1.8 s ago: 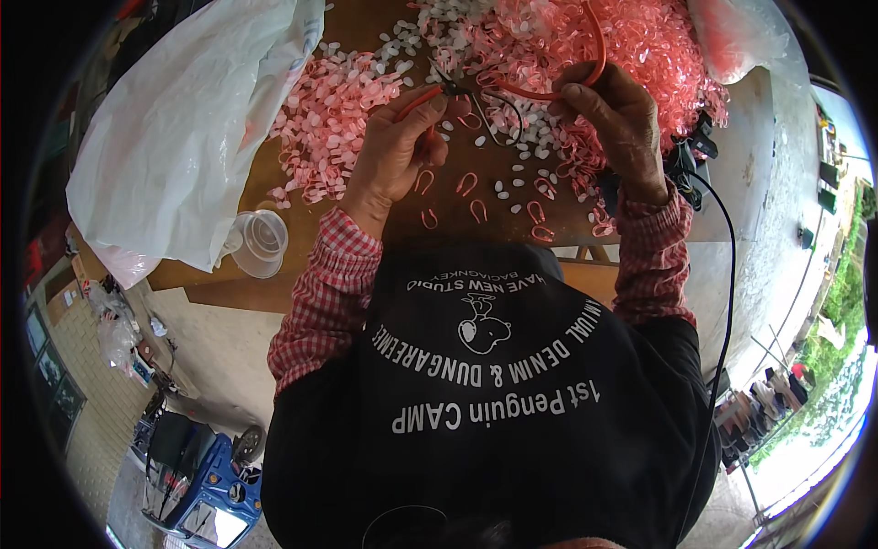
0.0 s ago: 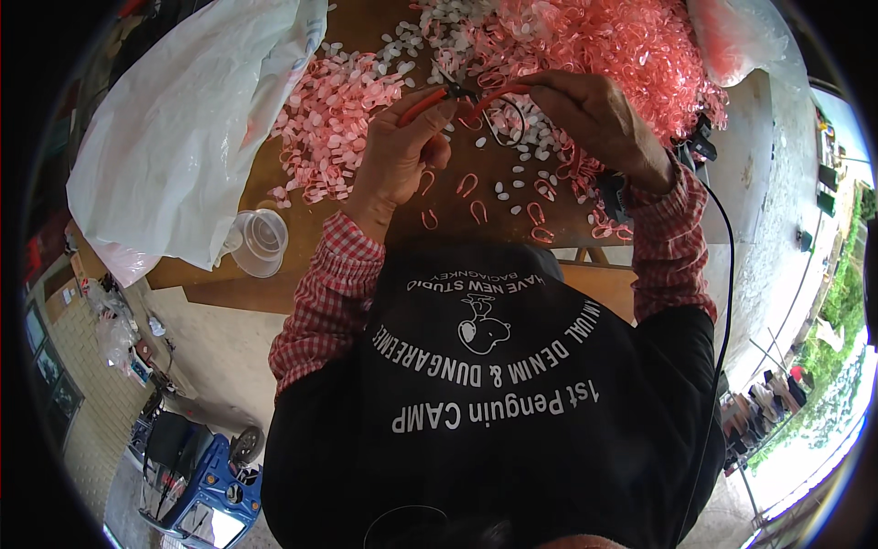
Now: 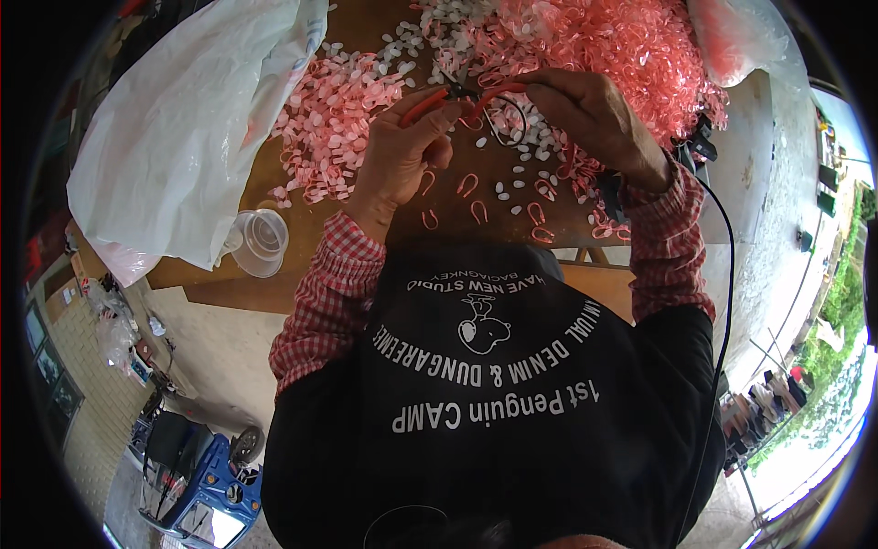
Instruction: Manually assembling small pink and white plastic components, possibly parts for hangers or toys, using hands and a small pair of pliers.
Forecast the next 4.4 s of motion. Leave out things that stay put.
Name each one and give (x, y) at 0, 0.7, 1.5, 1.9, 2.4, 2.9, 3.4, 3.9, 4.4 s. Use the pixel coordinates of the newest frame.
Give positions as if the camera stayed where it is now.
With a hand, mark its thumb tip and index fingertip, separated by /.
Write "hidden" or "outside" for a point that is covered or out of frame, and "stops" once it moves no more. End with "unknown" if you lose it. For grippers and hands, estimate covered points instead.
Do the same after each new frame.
small metal scissors with one orange-covered handle: (458, 96) (466, 104) (473, 134) (474, 137) (474, 138) (480, 185) (483, 210) stops
curved orange plastic tube sleeve: (513, 88) (535, 74) (516, 63) (510, 72) (510, 75) (504, 126) (512, 157) (511, 158) (497, 180)
left hand: (445, 109)/(448, 93) (461, 123)/(455, 100) (452, 134)/(459, 132) (453, 139)/(461, 136) (455, 141)/(463, 138) (467, 183)/(471, 184) (467, 208)/(472, 209) stops
right hand: (536, 96)/(514, 86) (510, 117)/(498, 114) (511, 109)/(503, 108) (509, 117)/(499, 115) (509, 116)/(499, 116) (498, 170)/(500, 175) (503, 196)/(503, 203) (508, 197)/(504, 194) (507, 226)/(508, 221)

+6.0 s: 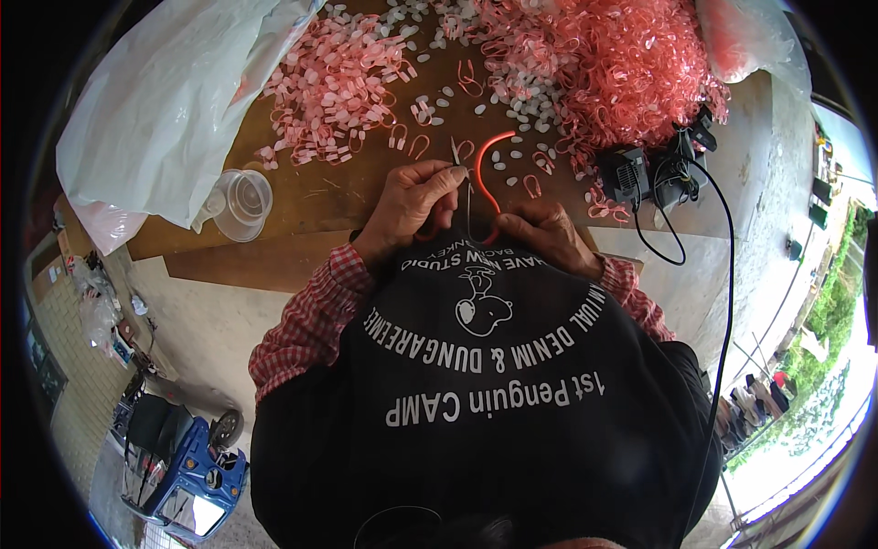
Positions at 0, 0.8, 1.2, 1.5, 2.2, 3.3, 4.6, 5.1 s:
small metal scissors with one orange-covered handle: (461, 189) (449, 152) (460, 153) (475, 148) (445, 115) (472, 157) (491, 140) (486, 148)
curved orange plastic tube sleeve: (483, 187) (471, 126) (488, 142) (502, 138) (468, 92) (495, 142) (508, 144) (506, 150)
left hand: (462, 172)/(465, 189) (456, 119)/(456, 124) (481, 140)/(475, 141) (488, 152)/(487, 147) (444, 94)/(451, 98) (455, 146)/(476, 159) (484, 145)/(490, 128) (479, 168)/(491, 132)
right hand: (501, 224)/(497, 234) (506, 159)/(499, 163) (525, 127)/(509, 131) (489, 123)/(488, 127) (503, 129)/(497, 132) (524, 132)/(519, 112) (523, 96)/(514, 92) (539, 101)/(533, 102)

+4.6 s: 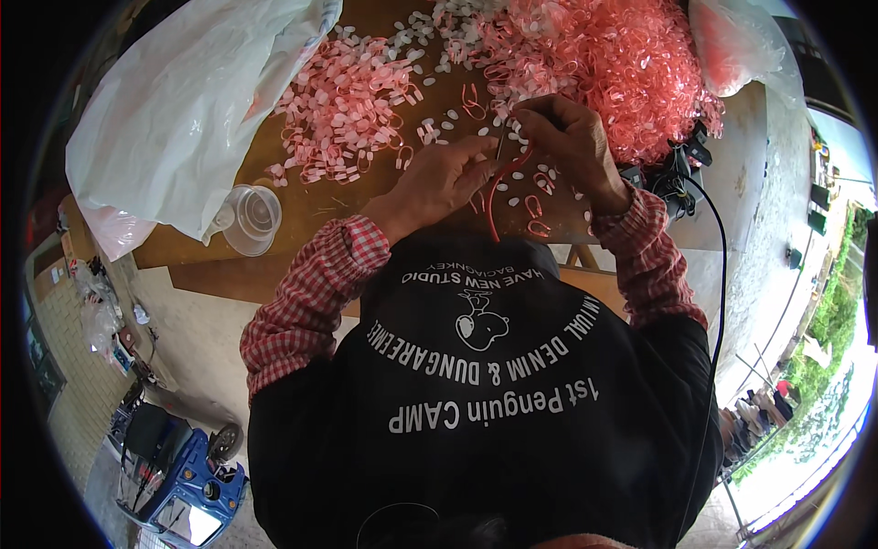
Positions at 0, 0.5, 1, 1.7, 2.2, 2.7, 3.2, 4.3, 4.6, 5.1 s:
small metal scissors with one orange-covered handle: (494, 161) (490, 168) (463, 155) (462, 171) (461, 163) (464, 169) (464, 168) (464, 181) (449, 153) (440, 114)
curved orange plastic tube sleeve: (510, 165) (508, 170) (480, 147) (483, 148) (478, 138) (480, 149) (479, 146) (474, 174) (456, 132) (442, 82)
left hand: (488, 165)/(493, 148) (482, 188)/(494, 152) (461, 169)/(469, 154) (466, 160)/(474, 156) (456, 137)/(462, 136) (461, 143)/(467, 147) (458, 139)/(464, 142) (463, 183)/(468, 175) (446, 147)/(449, 141) (428, 101)/(439, 95)
right hand: (524, 118)/(516, 114) (539, 123)/(534, 123) (534, 140)/(526, 130) (527, 156)/(519, 154) (523, 158)/(512, 160) (516, 180)/(507, 185) (521, 174)/(510, 178) (511, 172)/(515, 158) (503, 141)/(504, 133) (501, 88)/(489, 92)

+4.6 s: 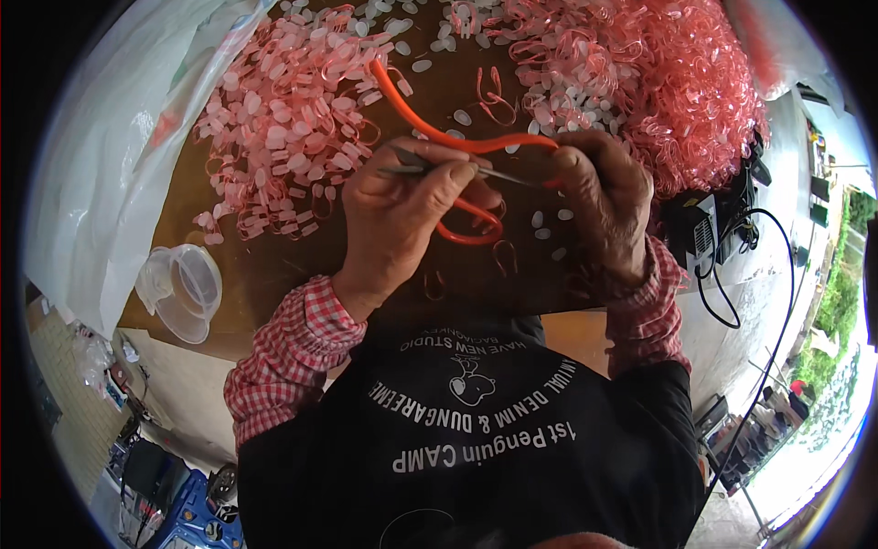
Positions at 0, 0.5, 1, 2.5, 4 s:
small metal scissors with one orange-covered handle: (464, 184) (447, 111) (436, 96) (453, 105) (433, 99)
curved orange plastic tube sleeve: (473, 145) (448, 51) (441, 40) (488, 66) (432, 44)
left hand: (458, 173)/(463, 161) (424, 84)/(444, 76) (415, 63)/(431, 60) (472, 93)/(475, 86) (416, 66)/(431, 63)
right hand: (558, 161)/(553, 147) (562, 63)/(535, 72) (551, 57)/(536, 83) (527, 79)/(518, 67) (534, 78)/(511, 74)

